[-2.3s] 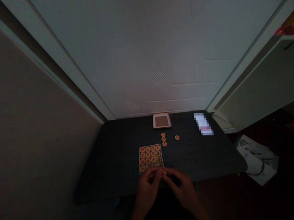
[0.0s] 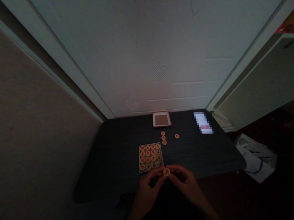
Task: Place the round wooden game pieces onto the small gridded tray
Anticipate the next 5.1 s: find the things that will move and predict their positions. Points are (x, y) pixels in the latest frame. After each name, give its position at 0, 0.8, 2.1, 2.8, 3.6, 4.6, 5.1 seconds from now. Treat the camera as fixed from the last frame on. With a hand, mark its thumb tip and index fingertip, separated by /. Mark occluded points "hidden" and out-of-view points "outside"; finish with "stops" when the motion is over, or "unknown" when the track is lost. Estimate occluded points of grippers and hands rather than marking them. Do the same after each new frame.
round wooden game piece: (166, 172) (165, 172) (153, 166) (147, 167) stops
left hand: (166, 175)/(167, 169) (165, 176)/(166, 170) (141, 166)/(140, 163) (140, 166)/(140, 164) (146, 165)/(143, 158) (144, 164)/(142, 159) (141, 165)/(140, 161)
right hand: (169, 175)/(165, 168) (167, 175)/(165, 169) (154, 166)/(153, 164) (150, 166)/(149, 167) (172, 157)/(170, 156) (175, 143)/(173, 140) (177, 140)/(175, 139)

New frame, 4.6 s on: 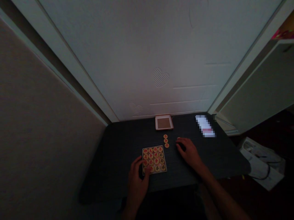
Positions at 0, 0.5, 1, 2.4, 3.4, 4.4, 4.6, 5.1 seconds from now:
round wooden game piece: (179, 139) (180, 141) (173, 167) (166, 171) (165, 173) (169, 170) stops
left hand: (148, 166)/(146, 162) (145, 167)/(143, 163) (157, 172)/(156, 169) (166, 175)/(167, 168) (164, 175)/(166, 169) (168, 176)/(169, 169) stops
right hand: (178, 146)/(176, 143) (180, 143)/(177, 142) (175, 173)/(171, 165) (168, 178)/(164, 168) (168, 176)/(165, 169) (170, 172)/(168, 168) stops

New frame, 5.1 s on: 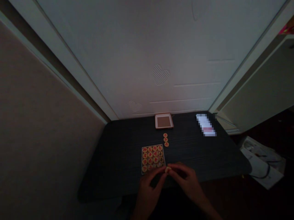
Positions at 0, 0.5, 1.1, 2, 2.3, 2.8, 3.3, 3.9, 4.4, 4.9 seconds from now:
round wooden game piece: (168, 170) (167, 170) (174, 165) (174, 165) (175, 164) (169, 165) (158, 166) (156, 167) stops
left hand: (166, 175)/(167, 169) (165, 174)/(167, 170) (151, 168)/(153, 166) (140, 166)/(142, 164) (145, 166)/(144, 162) (148, 168)/(147, 163) (150, 171)/(151, 166) (150, 170)/(152, 165) (149, 170)/(151, 165) (149, 170)/(151, 163)
right hand: (169, 173)/(166, 167) (169, 171)/(165, 171) (175, 164)/(175, 164) (173, 165)/(173, 164) (176, 162)/(174, 161) (168, 167)/(167, 164) (157, 165)/(157, 166) (157, 168)/(155, 168) (160, 171)/(156, 169) (160, 171)/(156, 169)

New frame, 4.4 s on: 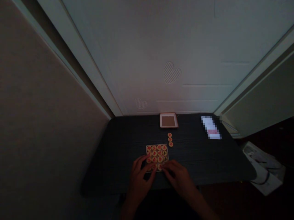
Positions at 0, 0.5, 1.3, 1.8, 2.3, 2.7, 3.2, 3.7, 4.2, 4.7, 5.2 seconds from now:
round wooden game piece: (170, 135) (170, 135) (170, 135) (174, 137) (178, 140) (183, 141) (177, 162) (173, 168) (168, 174) stops
round wooden game piece: (171, 144) (171, 144) (171, 144) (174, 145) (178, 147) stops
left hand: (153, 169)/(156, 164) (153, 169)/(155, 162) (153, 167)/(153, 159) (152, 167)/(152, 161) (152, 167)/(153, 161) (152, 167)/(152, 161) (157, 171)/(157, 167) (168, 175)/(168, 175) (168, 175)/(168, 171) (170, 176)/(170, 169) (171, 176)/(171, 169)
right hand: (165, 170)/(161, 169) (165, 170)/(161, 169) (179, 153)/(176, 146) (171, 146)/(168, 137) (181, 147)/(176, 140) (187, 145)/(182, 142) (181, 170)/(176, 160) (170, 185)/(165, 175) (170, 181)/(166, 171) (173, 177)/(169, 168) (174, 174)/(170, 170)

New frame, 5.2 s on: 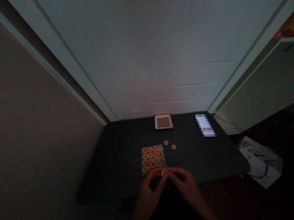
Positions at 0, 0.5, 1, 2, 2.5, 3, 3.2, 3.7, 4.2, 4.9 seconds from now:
round wooden game piece: (164, 173) (166, 174) (167, 172) (162, 174) (167, 157) (161, 156) (161, 157) (160, 156) (161, 154) (161, 154)
round wooden game piece: (174, 147) (174, 147) (174, 147) (174, 147) (174, 147) (174, 147) (174, 147) (174, 147) (172, 150) (171, 156)
left hand: (165, 177)/(165, 170) (168, 178)/(168, 170) (167, 176)/(167, 173) (159, 170)/(161, 174) (138, 163)/(138, 163) (137, 164)/(138, 163) (138, 164)/(138, 163) (138, 164)/(138, 163) (138, 164)/(138, 164) (139, 167)/(139, 166)
right hand: (168, 174)/(165, 170) (169, 172)/(168, 174) (170, 169)/(170, 173) (162, 180)/(159, 171) (167, 156)/(169, 156) (162, 156)/(161, 154) (161, 156)/(160, 156) (161, 159)/(159, 157) (169, 151)/(168, 148) (173, 161)/(170, 153)

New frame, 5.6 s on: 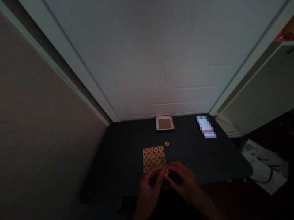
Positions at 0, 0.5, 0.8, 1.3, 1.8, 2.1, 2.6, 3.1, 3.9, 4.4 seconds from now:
left hand: (163, 173)/(165, 170) (166, 175)/(166, 167) (166, 174)/(166, 167) (168, 177)/(169, 169) (170, 178)/(171, 169) (169, 176)/(170, 170) (167, 175)/(167, 168) (166, 175)/(168, 169) (167, 173)/(169, 172) (163, 172)/(168, 181)
right hand: (168, 179)/(164, 169) (169, 176)/(165, 167) (170, 175)/(165, 166) (169, 173)/(167, 169) (170, 169)/(170, 171) (172, 169)/(169, 168) (170, 177)/(166, 166) (170, 178)/(166, 171) (170, 175)/(167, 167) (167, 178)/(164, 171)

